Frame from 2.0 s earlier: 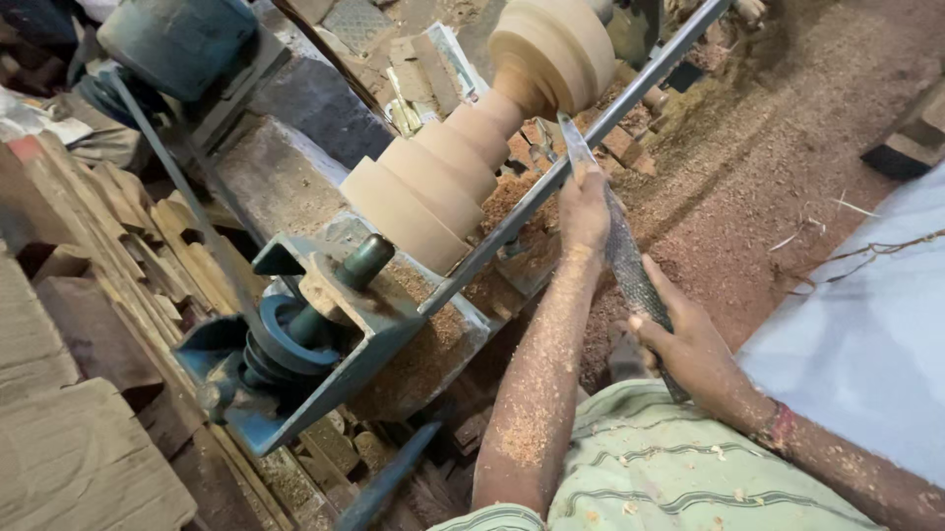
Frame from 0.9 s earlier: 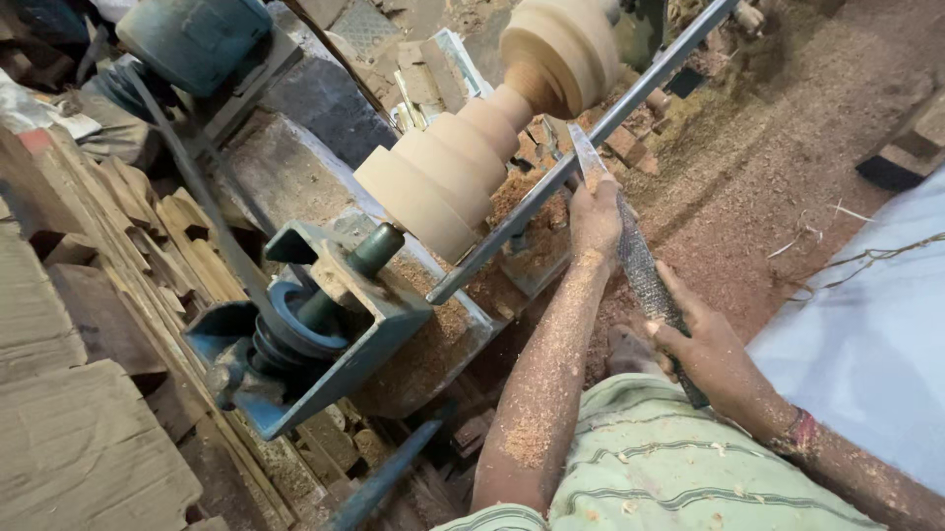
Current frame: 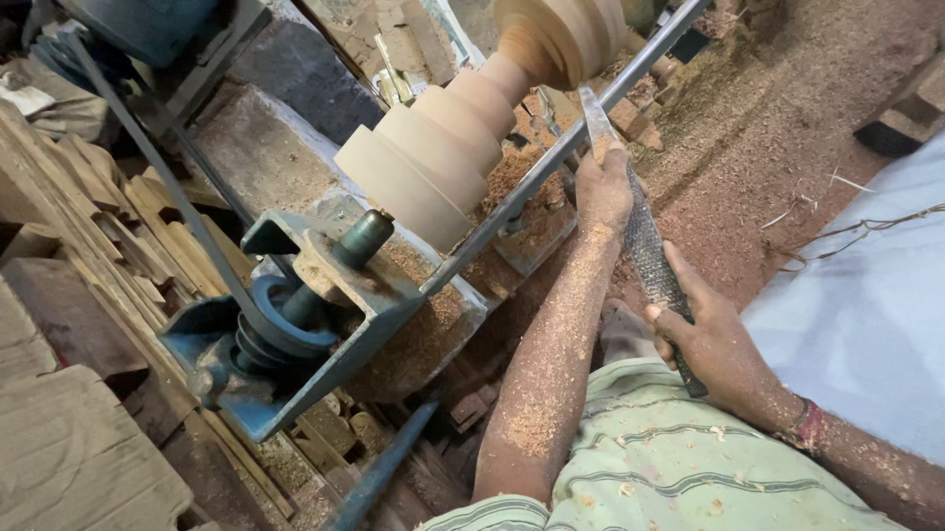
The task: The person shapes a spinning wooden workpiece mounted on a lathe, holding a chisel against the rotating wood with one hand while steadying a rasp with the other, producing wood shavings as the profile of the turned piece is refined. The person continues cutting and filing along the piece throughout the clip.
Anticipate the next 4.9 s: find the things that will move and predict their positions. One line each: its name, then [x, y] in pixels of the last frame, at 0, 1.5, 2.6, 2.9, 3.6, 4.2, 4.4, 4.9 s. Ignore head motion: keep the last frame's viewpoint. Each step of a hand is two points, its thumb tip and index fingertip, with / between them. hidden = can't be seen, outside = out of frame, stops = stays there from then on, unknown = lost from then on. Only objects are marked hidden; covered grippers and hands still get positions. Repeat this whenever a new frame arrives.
right hand: [646, 313]/[667, 244] [660, 303]/[676, 238] [641, 306]/[662, 244] [638, 306]/[661, 244] [636, 306]/[658, 244] [632, 303]/[657, 245] [629, 304]/[655, 245] [624, 303]/[652, 246]

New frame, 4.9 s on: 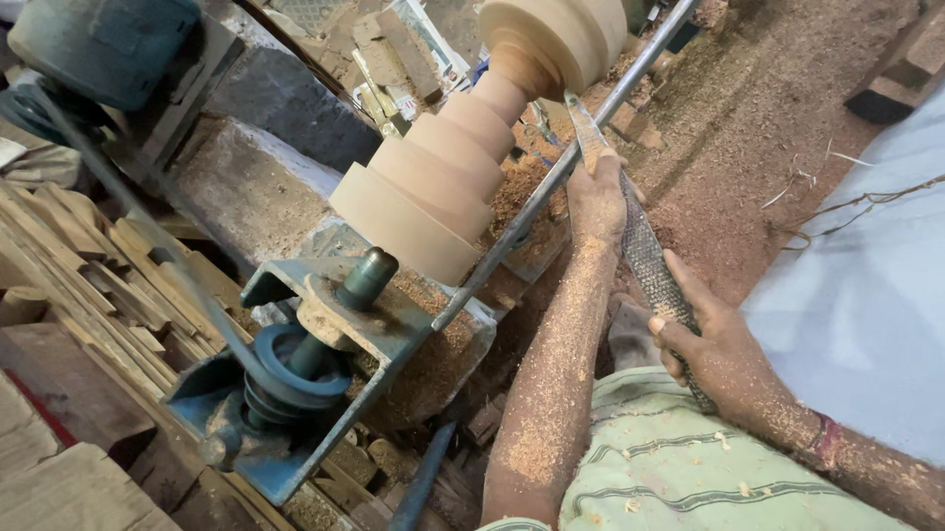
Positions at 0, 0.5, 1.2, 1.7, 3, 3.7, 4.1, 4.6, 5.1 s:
right hand: [646, 321]/[668, 256] [644, 319]/[665, 253] [643, 319]/[666, 253] [644, 315]/[662, 249] [655, 315]/[663, 240] [659, 307]/[672, 235] [667, 301]/[676, 228] [663, 313]/[676, 240] [657, 312]/[669, 239]

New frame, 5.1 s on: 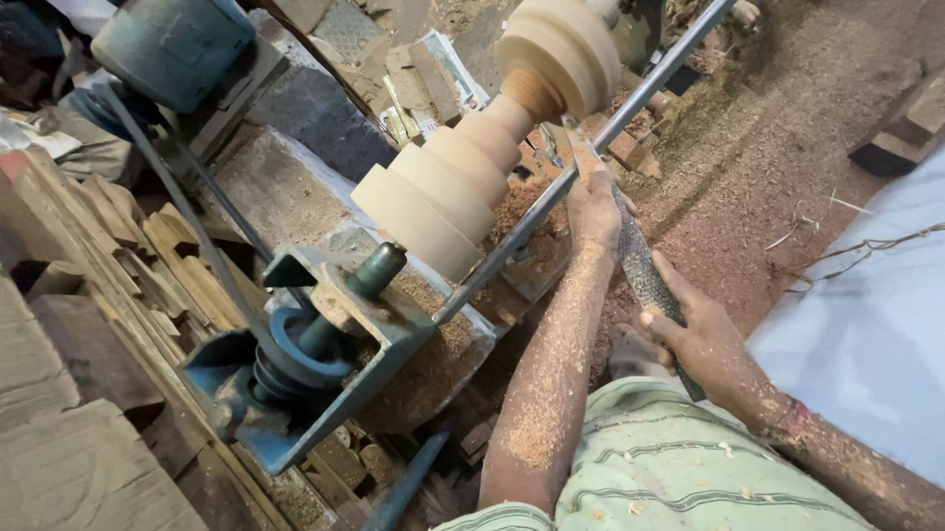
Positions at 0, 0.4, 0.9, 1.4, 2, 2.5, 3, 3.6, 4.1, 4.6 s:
long metal rasp with chisel tip: [633, 257] [638, 255] [644, 254] [641, 270] [625, 260] [626, 258] [629, 258] [628, 271] [613, 259] [612, 260]
left hand: [599, 167]/[613, 180] [604, 167]/[611, 178] [606, 162]/[618, 176] [607, 185]/[622, 198] [595, 169]/[606, 183] [596, 170]/[606, 181] [599, 169]/[612, 185] [599, 184]/[612, 195] [589, 171]/[603, 186] [590, 173]/[605, 190]
right hand: [643, 320]/[659, 255] [646, 314]/[663, 253] [651, 310]/[663, 246] [655, 338]/[667, 273] [630, 319]/[643, 256] [629, 318]/[645, 256] [632, 314]/[648, 250] [635, 338]/[646, 270] [613, 322]/[631, 256] [612, 322]/[631, 256]

